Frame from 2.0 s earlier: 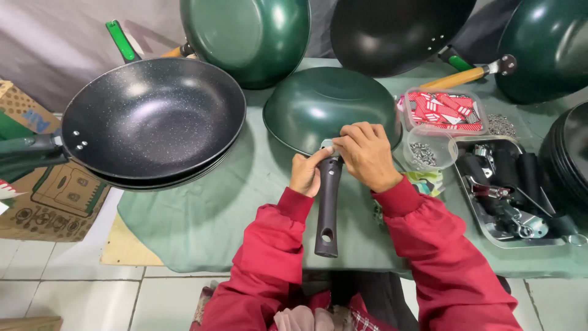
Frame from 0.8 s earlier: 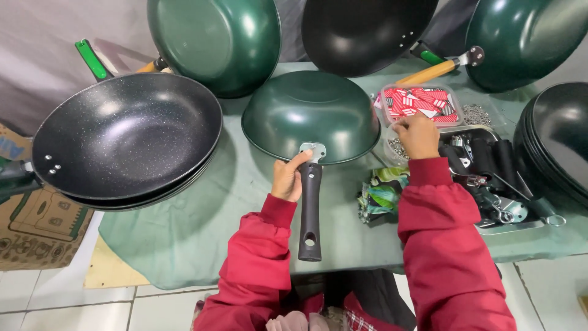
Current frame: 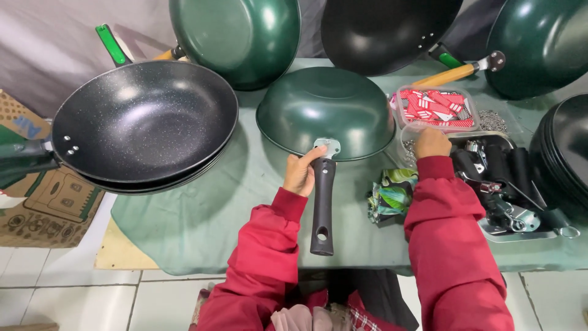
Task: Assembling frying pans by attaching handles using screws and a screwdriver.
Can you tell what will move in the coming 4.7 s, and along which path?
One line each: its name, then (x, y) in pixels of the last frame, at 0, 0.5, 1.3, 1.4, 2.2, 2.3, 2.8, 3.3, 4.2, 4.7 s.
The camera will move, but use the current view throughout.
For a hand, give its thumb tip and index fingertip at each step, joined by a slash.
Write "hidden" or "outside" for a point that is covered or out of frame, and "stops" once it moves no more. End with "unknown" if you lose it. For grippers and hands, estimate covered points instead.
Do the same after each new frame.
left hand: (331, 154)/(325, 144) (331, 153)/(323, 144) (330, 152)/(325, 151) (331, 154)/(326, 153) (329, 154)/(326, 149) (327, 151)/(324, 146) (327, 151)/(323, 148) (323, 145)/(317, 149) (328, 143)/(322, 153) (329, 146)/(325, 150)
right hand: (423, 141)/(425, 141) (401, 145)/(406, 142) (332, 156)/(340, 148) (331, 156)/(339, 146) (330, 156)/(339, 141) (329, 157)/(338, 140) (336, 159)/(342, 151) (402, 145)/(400, 147) (417, 147)/(420, 144) (411, 144)/(412, 140)

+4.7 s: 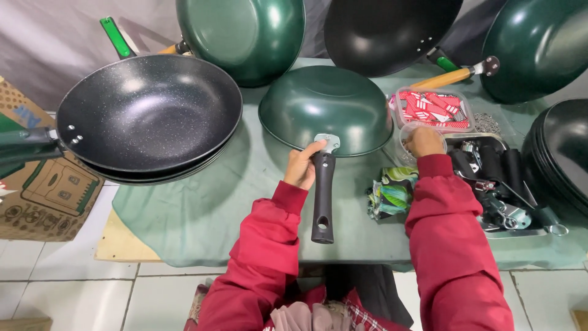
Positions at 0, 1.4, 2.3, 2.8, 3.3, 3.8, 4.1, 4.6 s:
left hand: (329, 144)/(324, 148) (327, 146)/(322, 151) (326, 147)/(321, 154) stops
right hand: (407, 146)/(408, 142) (337, 151)/(333, 147) (334, 152)/(335, 151) (332, 153)/(333, 151) (331, 152)/(335, 149) (331, 153)/(336, 146) (355, 149)/(339, 156) (357, 153)/(333, 148)

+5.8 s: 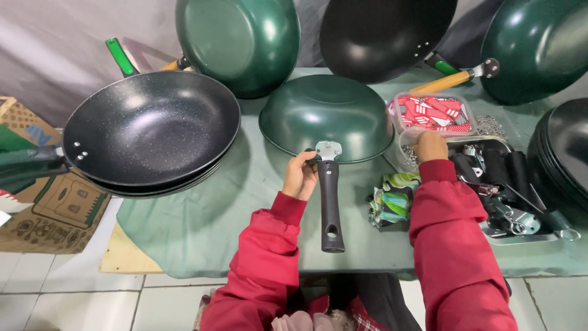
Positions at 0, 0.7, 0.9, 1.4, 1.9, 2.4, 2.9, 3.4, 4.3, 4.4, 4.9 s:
small silver screw: hidden (380, 161) (349, 168) hidden hidden hidden hidden hidden hidden hidden hidden
left hand: (316, 153)/(313, 160) (320, 155)/(321, 156) (321, 153)/(322, 154) (322, 152)/(323, 154) (323, 151)/(324, 153) (323, 152)/(320, 153) (325, 156)/(321, 148) (322, 155)/(318, 146) stops
right hand: (415, 149)/(420, 143) (383, 163)/(382, 160) (351, 171)/(349, 169) (327, 149)/(325, 141) (328, 156)/(324, 144) (335, 162)/(330, 146) (414, 142)/(413, 141) (406, 150)/(415, 144) (412, 146)/(410, 143) (406, 149)/(407, 145) (401, 150)/(402, 148)

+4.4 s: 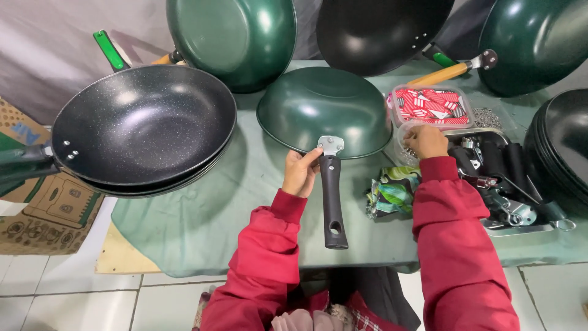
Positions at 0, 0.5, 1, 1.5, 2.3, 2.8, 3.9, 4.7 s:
green wok with dark speckled interior and long handle: (324, 112) (322, 113) (328, 120) (324, 125) stops
left hand: (322, 151)/(317, 141) (321, 149)/(315, 139) (313, 154)/(308, 147) (307, 151)/(302, 137) (309, 155)/(302, 141) (308, 154)/(301, 142) (305, 159)/(301, 141) (303, 160)/(299, 143)
right hand: (406, 142)/(407, 138) (401, 144)/(402, 141) (403, 117)/(407, 110) (303, 148)/(302, 147) (305, 153)/(311, 154) (305, 155)/(314, 151) (322, 144)/(316, 151) (326, 146)/(313, 156)

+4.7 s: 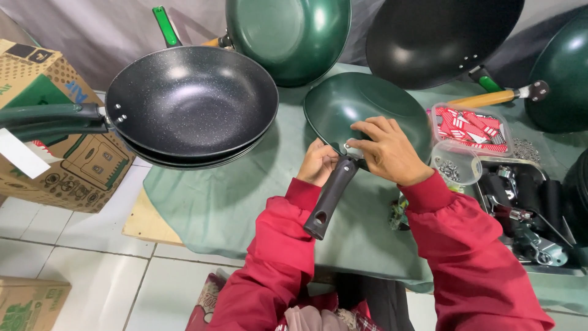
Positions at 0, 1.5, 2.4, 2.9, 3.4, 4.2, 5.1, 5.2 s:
green wok with dark speckled interior and long handle: (367, 122) (368, 124) (381, 125) (390, 103) (367, 123) (361, 125) (361, 130) (363, 130)
left hand: (341, 152)/(340, 135) (335, 153)/(334, 139) (342, 177)/(310, 126) (315, 151)/(320, 121) (316, 166)/(315, 160) (312, 139)/(309, 140) (318, 145)/(313, 158) (326, 160)/(322, 170)
right hand: (369, 142)/(354, 149) (379, 190)/(384, 204) (414, 159)/(403, 166) (408, 158)/(406, 142) (375, 186)/(379, 171) (382, 180)/(379, 185) (399, 180)/(394, 178) (409, 179)/(404, 171)

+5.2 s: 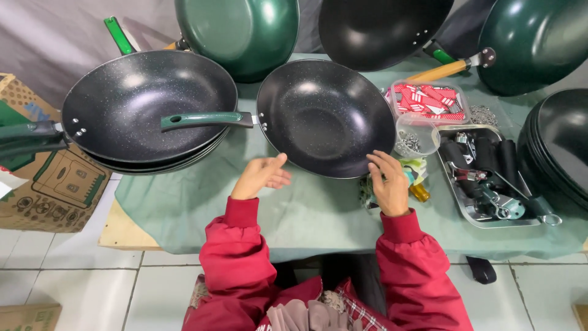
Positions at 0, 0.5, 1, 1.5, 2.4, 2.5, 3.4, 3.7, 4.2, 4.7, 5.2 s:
green wok with dark speckled interior and long handle: (326, 119) (324, 120) (324, 120) (324, 120) (326, 118) (326, 118) (323, 93) (338, 94) (348, 95) stops
yellow-handled screwdriver: (415, 188) (415, 188) (420, 186) (479, 211) (332, 140) (329, 143) (344, 137) (357, 114) (308, 107) (288, 103) (287, 103)
left hand: (286, 155)/(287, 165) (366, 198)/(371, 183) (389, 194)/(394, 172) (420, 196)/(408, 173) (277, 123)/(276, 128) (283, 131)/(278, 129) (261, 122)/(255, 115) (267, 120)/(265, 112) (269, 119)/(266, 111) (271, 124)/(257, 103) (270, 125)/(256, 105)
right hand: (373, 163)/(368, 156) (423, 184)/(423, 175) (414, 192)/(419, 174) (494, 233)/(490, 211) (350, 153)/(346, 137) (347, 156)/(344, 141) (364, 161)/(356, 146) (385, 130)/(369, 120) (347, 125)/(340, 98) (336, 123)/(330, 103) (334, 123)/(328, 104)

